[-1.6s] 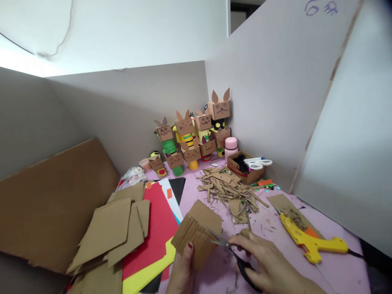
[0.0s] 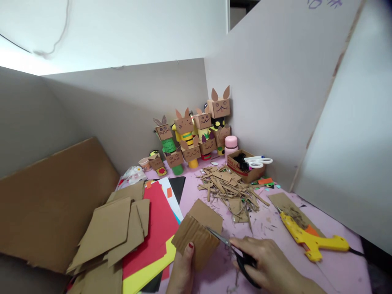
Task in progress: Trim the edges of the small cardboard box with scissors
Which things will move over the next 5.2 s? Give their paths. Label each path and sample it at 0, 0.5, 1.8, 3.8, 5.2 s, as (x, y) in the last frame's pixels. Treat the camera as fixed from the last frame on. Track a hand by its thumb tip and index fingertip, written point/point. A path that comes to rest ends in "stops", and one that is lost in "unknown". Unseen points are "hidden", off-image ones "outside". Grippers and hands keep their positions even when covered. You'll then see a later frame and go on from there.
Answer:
small cardboard box: (198, 234) (201, 234) (200, 232) (175, 240) (203, 234)
black-handled scissors: (236, 252) (236, 253) (234, 245) (225, 256) (235, 231)
left hand: (189, 240)/(188, 227) (193, 243)/(187, 225) (194, 242)/(185, 224) (176, 252)/(187, 240) (195, 251)/(175, 225)
right hand: (237, 263)/(229, 256) (238, 266)/(229, 258) (230, 258)/(224, 233) (222, 249)/(214, 258) (230, 229)/(225, 229)

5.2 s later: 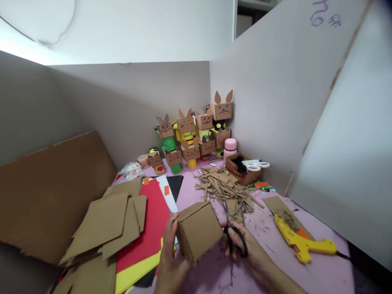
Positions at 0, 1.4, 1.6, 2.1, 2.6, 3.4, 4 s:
small cardboard box: (199, 231) (193, 242) (196, 253) (199, 260) stops
black-handled scissors: (230, 229) (244, 255) (242, 260) (248, 266) (247, 269) stops
left hand: (190, 247)/(172, 221) (184, 241)/(180, 216) (188, 246)/(187, 221) (193, 249)/(190, 222) (194, 249)/(193, 223) stops
right hand: (226, 227)/(221, 228) (250, 281)/(232, 257) (252, 290)/(232, 258) outside/(236, 262) outside/(239, 276) outside/(247, 289) outside/(244, 287)

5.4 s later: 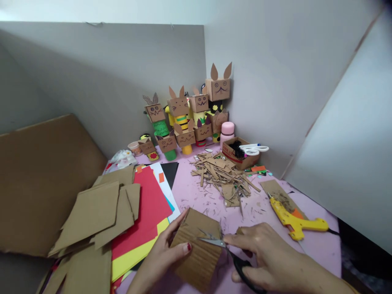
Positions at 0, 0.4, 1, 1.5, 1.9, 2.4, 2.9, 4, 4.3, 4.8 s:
left hand: (189, 241)/(187, 211) (188, 240)/(187, 211) (188, 243)/(188, 210) (188, 246)/(189, 212) (188, 248)/(190, 212) stops
right hand: (235, 283)/(231, 260) (228, 279)/(232, 263) (234, 279)/(231, 265) (231, 287)/(237, 278) (233, 291)/(239, 281) (240, 288)/(232, 269) (234, 289)/(238, 278) (238, 285)/(233, 267) (236, 278)/(228, 259) (231, 272)/(228, 261)

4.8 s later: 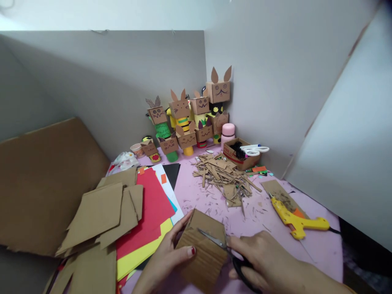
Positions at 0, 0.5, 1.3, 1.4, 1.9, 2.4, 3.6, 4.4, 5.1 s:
small cardboard box: (201, 248) (200, 222) (195, 220) (198, 222) (198, 219) hidden (218, 265) (224, 268) (216, 242)
black-handled scissors: (233, 255) (250, 246) (249, 243) (244, 250) (246, 240) (237, 251) (249, 250) (246, 222) (243, 236)
left hand: (193, 247)/(194, 214) (195, 238)/(180, 209) (186, 237)/(181, 234) (192, 238)/(180, 226) (197, 225)/(173, 207) unknown
right hand: (234, 270)/(231, 260) (250, 270)/(244, 250) (249, 261)/(243, 245) (244, 267)/(238, 250) (241, 251)/(237, 237) (233, 266)/(226, 250) (249, 276)/(239, 251) (241, 235)/(237, 223) (226, 274)/(228, 219)

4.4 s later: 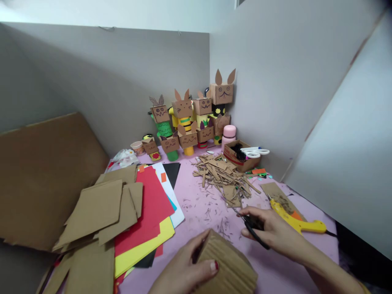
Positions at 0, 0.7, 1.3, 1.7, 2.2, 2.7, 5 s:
small cardboard box: (224, 265) (217, 240) (220, 240) (216, 242) (218, 240) (219, 226) (219, 234)
black-handled scissors: (246, 221) (243, 235) (247, 239) (244, 250) (247, 249) (245, 233) (242, 236)
left hand: (217, 263)/(216, 230) (212, 277)/(196, 211) (205, 269)/(197, 213) (221, 265)/(198, 209) (207, 254)/(194, 208) (197, 231)/(192, 205) unknown
right hand: (240, 234)/(237, 222) (226, 271)/(228, 217) (228, 268)/(231, 219) (224, 272)/(232, 228) (226, 268)/(236, 227) (225, 250)/(236, 213) (224, 251)/(234, 208)

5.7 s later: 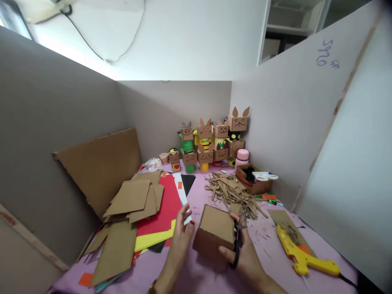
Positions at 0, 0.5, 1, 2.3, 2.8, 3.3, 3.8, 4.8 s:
small cardboard box: (214, 234) (209, 231) (212, 230) (215, 236) (215, 234) (215, 226) (214, 225) (201, 231)
black-handled scissors: (238, 234) (229, 233) (231, 234) (239, 241) (240, 241) (239, 233) (236, 224) (235, 228)
left hand: (192, 221)/(188, 206) (202, 240)/(194, 212) (192, 229)/(196, 213) (210, 257)/(198, 214) (209, 253)/(197, 213) (204, 241)/(195, 213) (202, 237)/(193, 212) (180, 221)/(188, 221)
right hand: (220, 246)/(231, 214) (214, 252)/(224, 219) (216, 252)/(227, 217) (223, 256)/(232, 227) (226, 252)/(234, 228) (219, 246)/(232, 213) (229, 229)/(227, 206) (228, 233)/(224, 222)

